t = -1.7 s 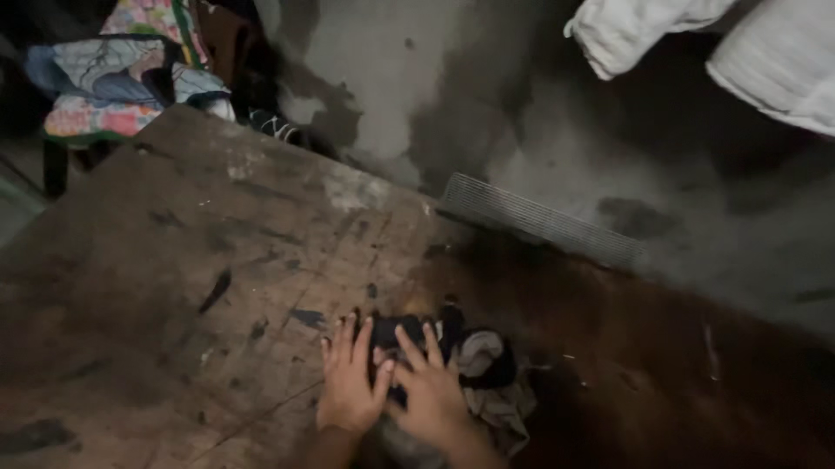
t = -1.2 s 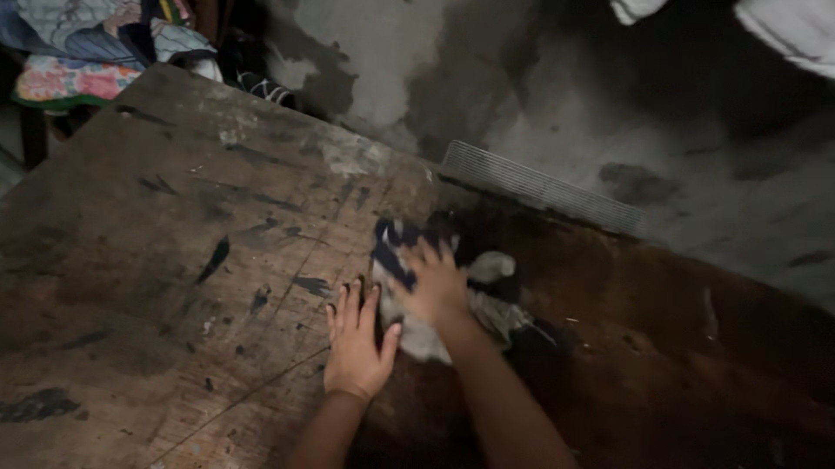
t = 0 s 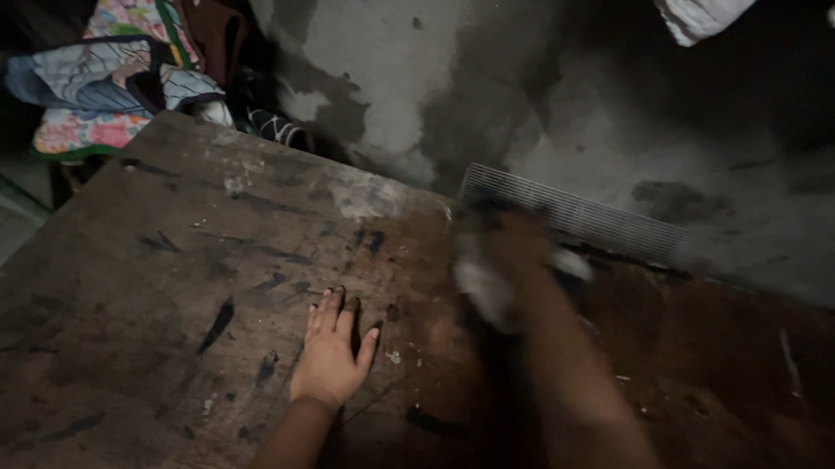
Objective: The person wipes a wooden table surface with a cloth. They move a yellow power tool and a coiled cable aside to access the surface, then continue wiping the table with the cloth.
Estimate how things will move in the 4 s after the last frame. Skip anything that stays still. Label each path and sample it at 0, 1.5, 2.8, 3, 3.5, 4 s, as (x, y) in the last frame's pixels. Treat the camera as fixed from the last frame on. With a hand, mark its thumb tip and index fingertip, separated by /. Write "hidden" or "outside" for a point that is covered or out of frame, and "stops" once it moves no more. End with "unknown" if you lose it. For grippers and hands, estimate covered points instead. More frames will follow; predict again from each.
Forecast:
beige and navy cloth: (509, 264) (599, 289) (440, 374) (443, 465) (486, 462) outside
left hand: (372, 328)/(350, 296) (370, 327)/(344, 291) (369, 336)/(343, 289) (368, 336)/(343, 293) outside/(341, 448) outside
right hand: (478, 224)/(496, 212) (581, 242)/(617, 256) (374, 370)/(396, 326) outside/(398, 425) (417, 409)/(455, 377) outside

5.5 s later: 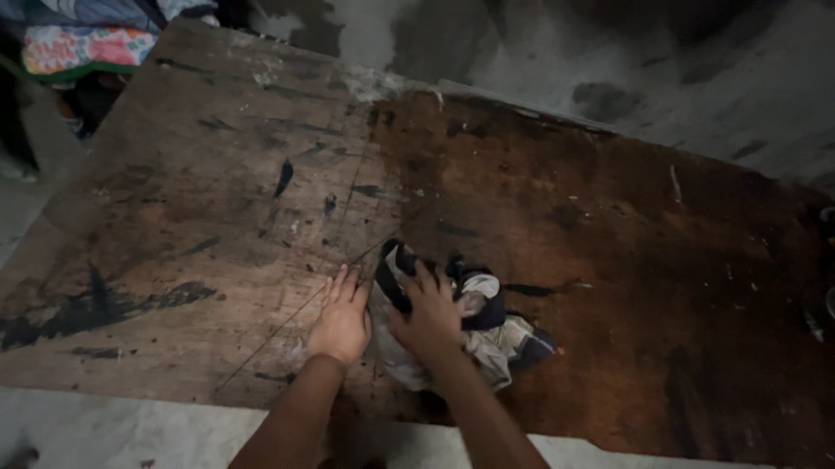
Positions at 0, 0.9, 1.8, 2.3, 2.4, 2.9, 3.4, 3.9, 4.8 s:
beige and navy cloth: (450, 322) (345, 329) (14, 300) (394, 328) (417, 328) (245, 281) (113, 210) (120, 201) (344, 267)
left hand: (364, 311)/(367, 282) (110, 275)/(108, 256) outside (102, 255)/(105, 236) (104, 257)/(107, 241) (87, 245)/(82, 219) (5, 231)/outside (46, 234)/(2, 196) (66, 227)/(50, 199)
right hand: (385, 316)/(399, 279) (276, 351)/(276, 308) outside (345, 294)/(380, 282) (375, 286)/(411, 277) (160, 280)/(184, 249) (39, 246)/(32, 221) (44, 231)/(43, 203) (293, 240)/(327, 230)

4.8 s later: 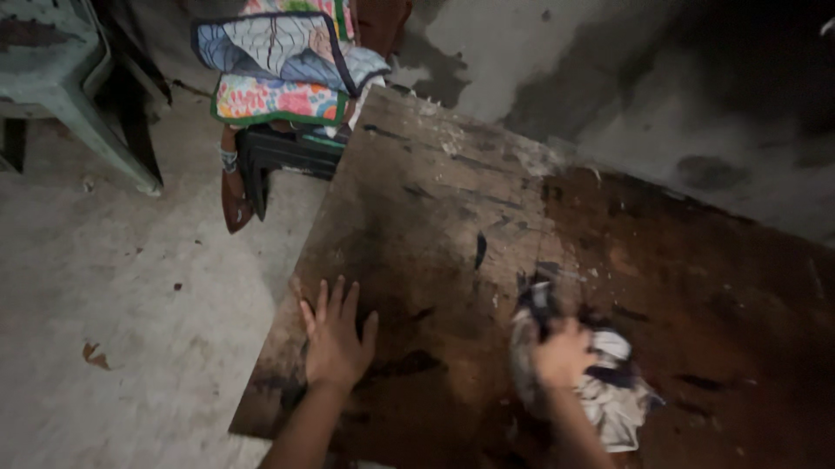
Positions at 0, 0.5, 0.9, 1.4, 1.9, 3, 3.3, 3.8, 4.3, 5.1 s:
beige and navy cloth: (581, 365) (380, 289) (332, 325) (328, 343) (440, 265) (604, 334) (598, 324) (563, 278) (535, 318) (423, 194)
left hand: (373, 313)/(351, 281) (298, 314)/(280, 288) (213, 318)/(198, 293) (208, 323)/(198, 297) (364, 283)/(353, 258) (419, 272)/(408, 247) (417, 275)/(405, 250) (419, 279)/(404, 257) (371, 253)/(366, 235) (326, 214)/(319, 206)
right hand: (523, 328)/(548, 320) (315, 286)/(324, 260) (273, 371)/(272, 346) (264, 404)/(260, 379) (386, 269)/(396, 247) (559, 288)/(580, 287) (539, 295)/(564, 268) (510, 250)/(533, 228) (478, 346)/(477, 307) (370, 169)/(376, 154)

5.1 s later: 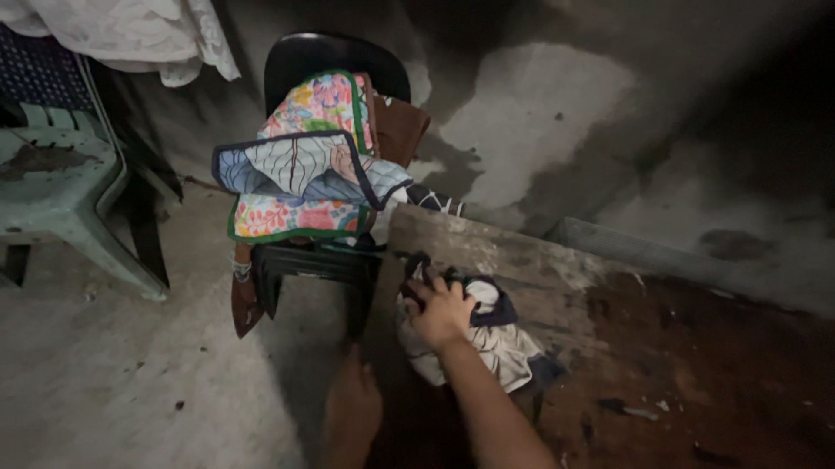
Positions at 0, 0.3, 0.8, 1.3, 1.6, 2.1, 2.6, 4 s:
beige and navy cloth: (470, 332) (460, 392) (447, 357) (455, 428) (447, 404) (434, 325) (431, 340) (451, 311)
left hand: (365, 366)/(354, 351) (370, 359)/(353, 347) (374, 363)/(343, 338) (372, 371)/(341, 342) (365, 371)/(341, 347) (351, 353)/(353, 345) (362, 305)/(361, 295) (416, 225)/(420, 217)
right hand: (410, 310)/(413, 289) (395, 423)/(384, 391) (373, 362)/(369, 335) (377, 433)/(372, 394) (366, 390)/(364, 361) (376, 290)/(396, 272) (385, 292)/(402, 279) (438, 280)/(453, 280)

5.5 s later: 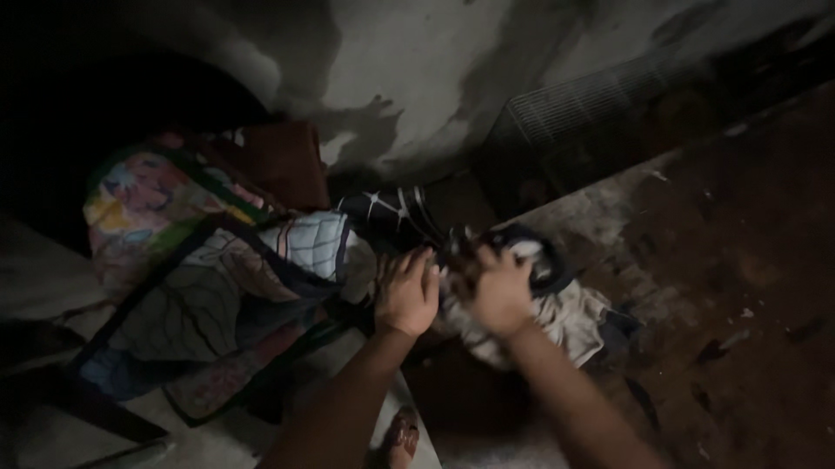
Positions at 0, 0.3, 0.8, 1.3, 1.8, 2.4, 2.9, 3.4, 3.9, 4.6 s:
beige and navy cloth: (528, 300) (570, 263) (539, 282) (618, 309) (615, 275) (540, 295) (512, 326) (487, 341) (483, 381) (473, 370)
left hand: (434, 266)/(428, 247) (436, 268)/(431, 246) (440, 278)/(427, 248) (440, 274)/(427, 245) (442, 275)/(431, 248) (446, 278)/(433, 246) (413, 295)/(402, 274) (396, 300)/(385, 282) (377, 328)/(374, 306) (395, 313)/(391, 296)
right hand: (464, 283)/(471, 258) (519, 221)/(537, 202) (494, 265)/(503, 250) (547, 280)/(576, 260) (569, 242)/(601, 229) (460, 287)/(474, 256) (435, 360)/(433, 334) (402, 332)/(402, 305) (416, 407)/(414, 337) (404, 353)/(411, 315)

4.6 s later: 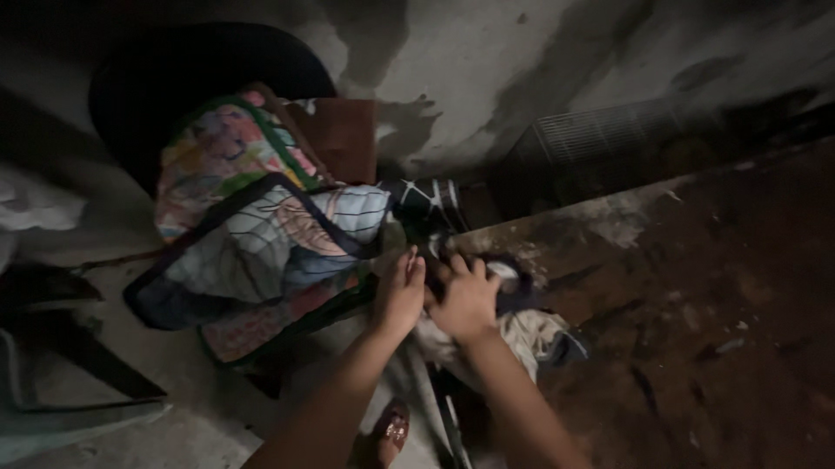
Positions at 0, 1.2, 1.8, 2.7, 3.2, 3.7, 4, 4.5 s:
beige and navy cloth: (489, 317) (660, 378) (631, 341) (535, 310) (568, 332) (646, 353) (656, 302) (699, 213)
left hand: (421, 259)/(417, 247) (524, 292)/(524, 264) (528, 289)/(527, 263) (442, 221)/(426, 211) (518, 261)/(507, 239) (583, 249)/(581, 228) (592, 209)/(592, 188) (597, 203)/(597, 183)
right hand: (427, 295)/(435, 263) (605, 357)/(634, 321) (575, 321)/(599, 281) (472, 323)/(479, 268) (520, 322)/(545, 285) (591, 332)/(636, 296) (614, 267)/(651, 242) (656, 186)/(693, 172)

